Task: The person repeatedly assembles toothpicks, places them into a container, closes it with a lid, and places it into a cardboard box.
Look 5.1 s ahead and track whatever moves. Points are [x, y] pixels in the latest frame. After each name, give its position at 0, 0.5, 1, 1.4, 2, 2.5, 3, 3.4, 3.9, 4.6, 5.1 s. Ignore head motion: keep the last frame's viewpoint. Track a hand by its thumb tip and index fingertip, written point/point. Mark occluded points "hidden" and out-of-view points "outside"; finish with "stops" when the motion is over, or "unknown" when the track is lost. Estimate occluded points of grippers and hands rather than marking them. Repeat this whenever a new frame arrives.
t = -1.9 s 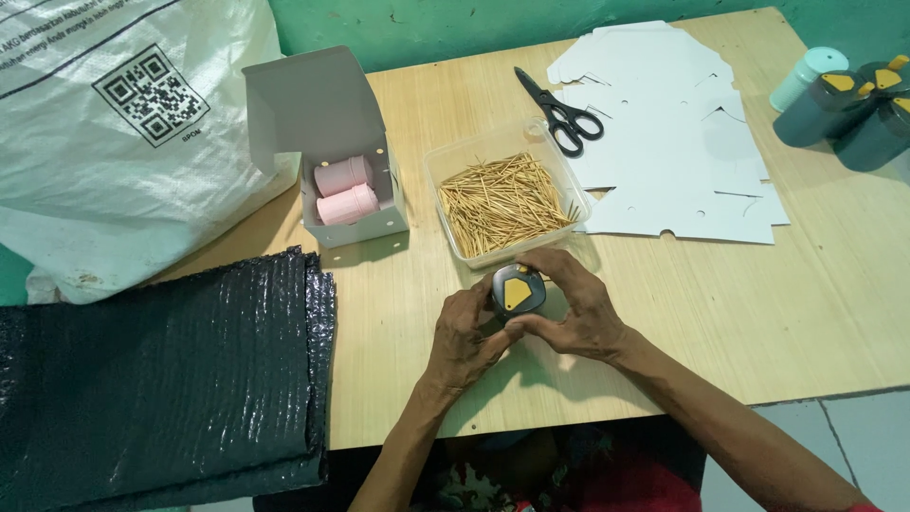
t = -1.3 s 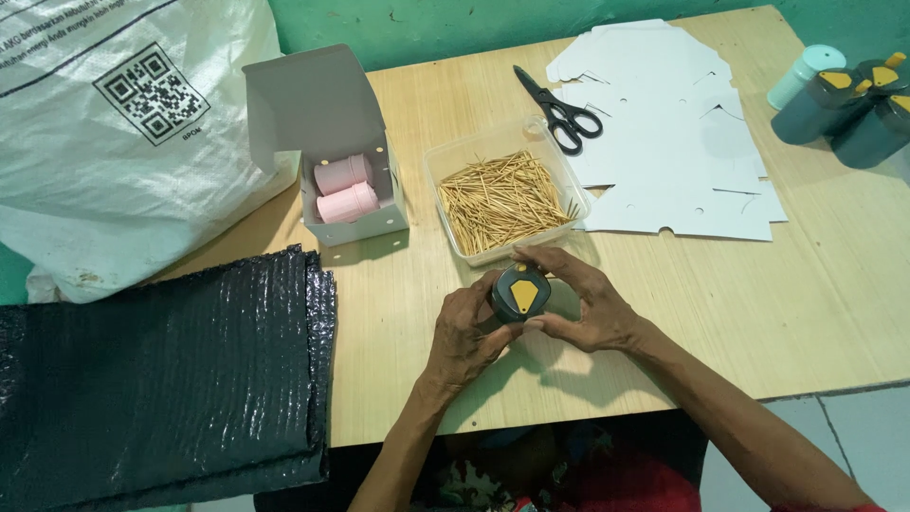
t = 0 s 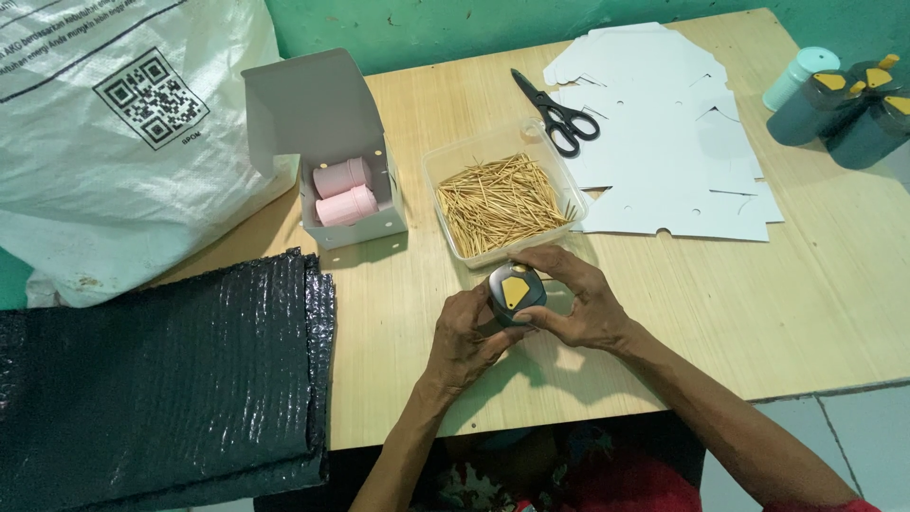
clear plastic tub of toothpicks: [500, 198] [500, 198] [500, 198] [500, 198] [500, 198] [484, 160] [464, 85] [458, 57] [456, 43] [428, 89] [428, 89]
left hand: [542, 327]/[511, 275] [532, 328]/[501, 272] [535, 326]/[502, 271] [534, 327]/[501, 274] [482, 279]/[442, 238] [453, 220]/[436, 185] [442, 147]/[419, 131] [424, 119]/[412, 105] [450, 70]/[411, 90] [451, 116]/[428, 104] [451, 233]/[457, 223]
right hand: [513, 312]/[512, 254] [518, 319]/[518, 257] [534, 296]/[517, 257] [530, 302]/[517, 256] [542, 250]/[546, 210] [523, 206]/[513, 196] [498, 133]/[493, 120] [485, 101]/[484, 95] [480, 92]/[481, 86] [503, 114]/[502, 96] [495, 265]/[473, 246]

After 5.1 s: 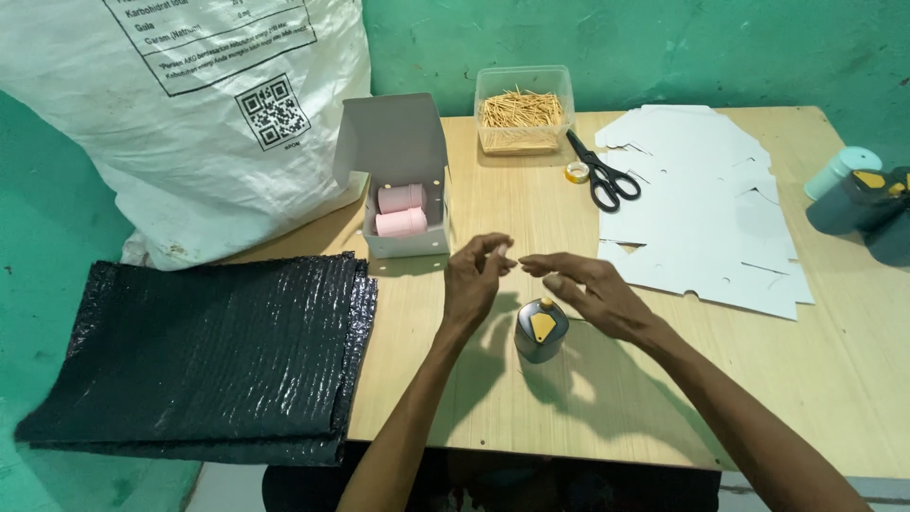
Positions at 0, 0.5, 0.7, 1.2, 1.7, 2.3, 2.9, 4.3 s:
dark teal toothpick dispenser with yellow lid flap: [540, 329] [532, 345] [533, 343] [530, 337] [530, 335] [530, 311] [435, 236] [392, 205]
left hand: [503, 249]/[509, 241] [524, 330]/[530, 314] [526, 333]/[528, 320] [430, 284]/[422, 261] [411, 271]/[392, 233] [540, 332]/[513, 266] [431, 231]/[412, 207] [421, 208]/[428, 180]
right hand: [545, 276]/[523, 261] [529, 352]/[524, 309] [531, 351]/[526, 308] [526, 364]/[532, 288] [527, 366]/[527, 296] [520, 343]/[528, 286] [443, 263]/[447, 204] [422, 247]/[426, 238]

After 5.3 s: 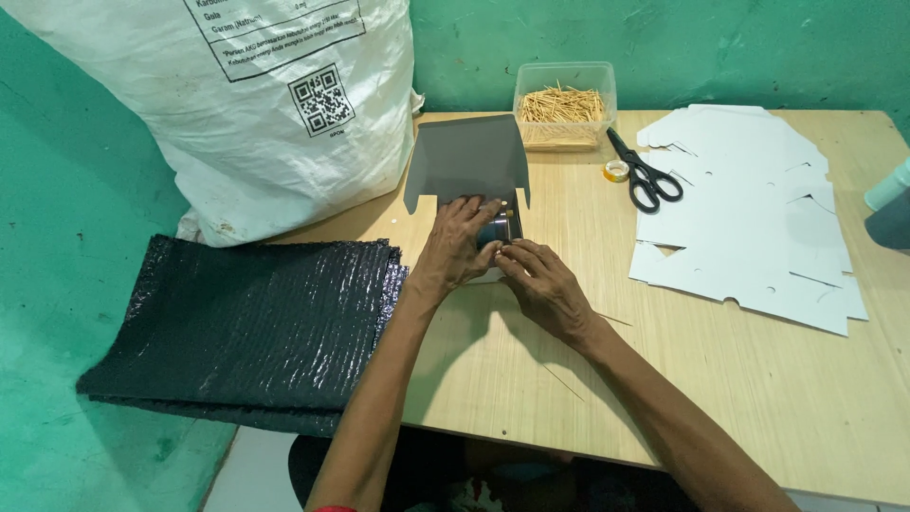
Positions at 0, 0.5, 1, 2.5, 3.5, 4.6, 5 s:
left hand: [494, 247]/[501, 204] [471, 159]/[448, 92] [469, 206]/[466, 200] [430, 225]/[420, 212] [486, 267]/[483, 266] [456, 238]/[425, 219] [452, 231]/[431, 200]
right hand: [502, 274]/[491, 258] [511, 278]/[511, 255] [521, 273]/[523, 244] [505, 255]/[509, 225] [480, 234]/[508, 184] [490, 266]/[491, 224] [531, 234]/[543, 210]

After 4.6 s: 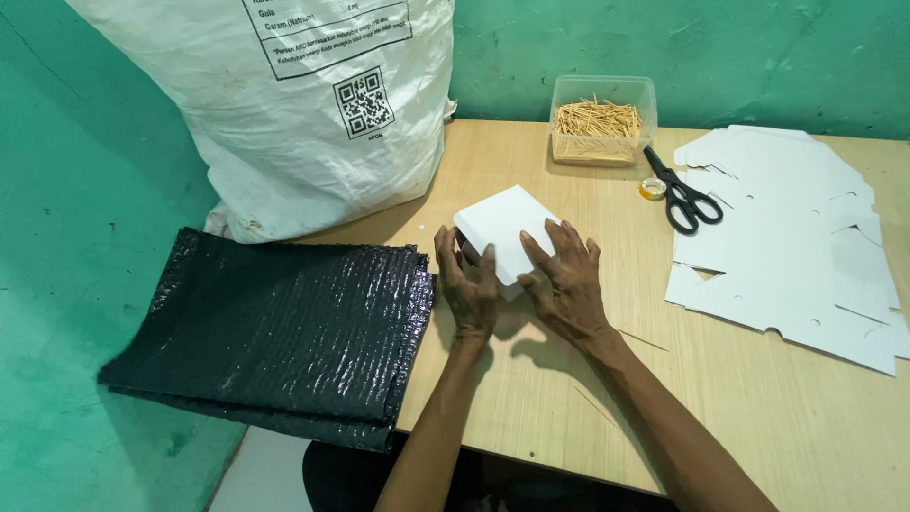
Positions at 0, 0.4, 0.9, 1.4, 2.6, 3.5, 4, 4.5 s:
dark teal toothpick dispenser with yellow lid flap: [512, 245] [512, 245] [512, 245] [512, 245] [550, 240] stops
white cardboard box with hinged lid: [508, 249] [519, 250] [520, 250] [527, 251] [538, 259] stops
left hand: [488, 247]/[455, 225] [483, 239]/[463, 206] [478, 240]/[478, 214] [469, 246]/[474, 228] [515, 269]/[510, 242] [514, 267]/[493, 226] [520, 278]/[516, 237] [524, 272]/[515, 230]
right hand: [520, 277]/[522, 235] [564, 248]/[575, 224] [544, 251]/[572, 227] [548, 249]/[596, 220] [584, 246]/[579, 217] [564, 243]/[567, 226] [577, 235]/[565, 224] [573, 242]/[603, 213]

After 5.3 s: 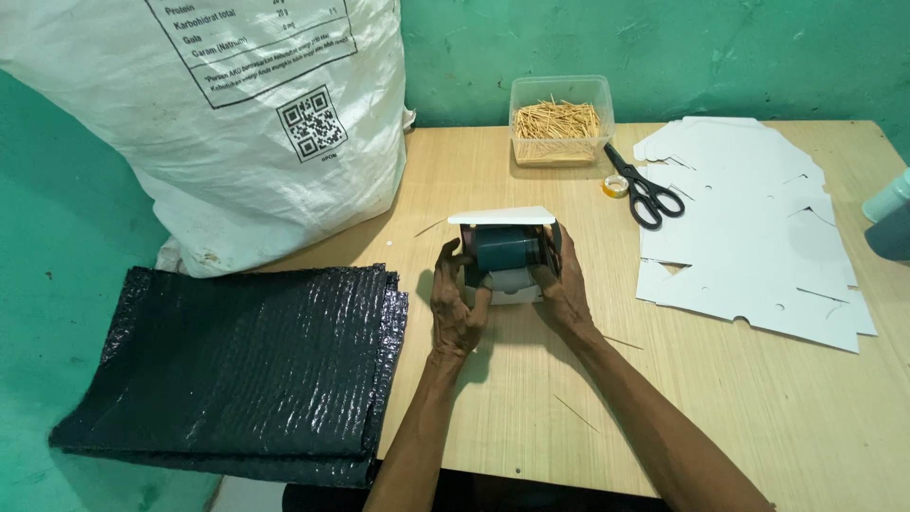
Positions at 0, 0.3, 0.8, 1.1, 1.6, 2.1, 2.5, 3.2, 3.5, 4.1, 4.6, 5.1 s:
dark teal toothpick dispenser with yellow lid flap: [506, 249] [504, 248] [479, 244] [472, 242] [461, 243] hidden hidden hidden hidden [472, 253] stops
white cardboard box with hinged lid: [506, 265] [506, 264] [485, 263] [475, 261] [469, 262] [464, 261] [464, 261] [466, 259] [466, 259] [473, 265] [482, 266] [481, 267]
left hand: [470, 264]/[456, 234] [465, 263]/[453, 234] [447, 262]/[437, 234] [436, 258]/[435, 233] [429, 250]/[420, 225] [404, 259]/[409, 239] [452, 246]/[410, 241] [439, 262]/[432, 234] [440, 262]/[433, 234] [437, 262]/[391, 233] [445, 267]/[414, 247] [449, 265]/[431, 250]
right hand: [518, 262]/[551, 216] [536, 252]/[543, 218] [521, 264]/[526, 228] [509, 275]/[533, 215] [513, 268]/[519, 223] [534, 271]/[506, 243] [531, 275]/[524, 231] [497, 275]/[509, 225] [498, 276]/[502, 233] [526, 254]/[526, 225] [543, 244]/[544, 235] [548, 242]/[540, 231]

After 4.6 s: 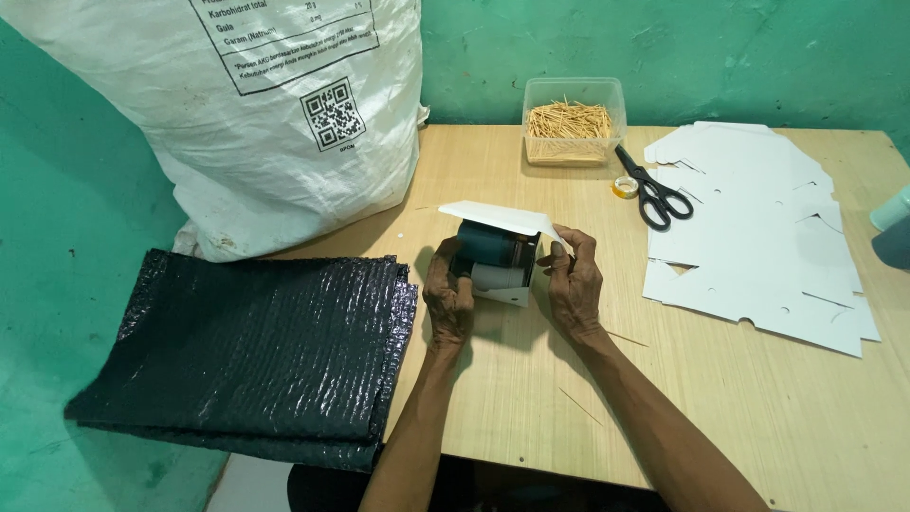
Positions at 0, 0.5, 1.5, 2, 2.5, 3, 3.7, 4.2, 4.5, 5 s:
dark teal toothpick dispenser with yellow lid flap: [495, 246] [495, 246] [505, 251] [503, 252] [502, 249] [516, 249] [509, 257] [511, 250] stops
left hand: [462, 263]/[431, 241] [465, 261]/[448, 246] [482, 273]/[472, 247] [471, 267]/[469, 244] [490, 262]/[470, 250] [483, 266]/[477, 243] [500, 275]/[486, 241] [511, 276]/[486, 251] [503, 273]/[486, 245] [513, 277]/[488, 249]
right hand: [559, 243]/[560, 235] [565, 242]/[556, 231] [516, 261]/[528, 245] [515, 279]/[526, 226] [510, 270]/[542, 216] [509, 264]/[549, 228] [496, 278]/[536, 233] [504, 277]/[527, 226] [496, 281]/[539, 223] [499, 278]/[534, 225]

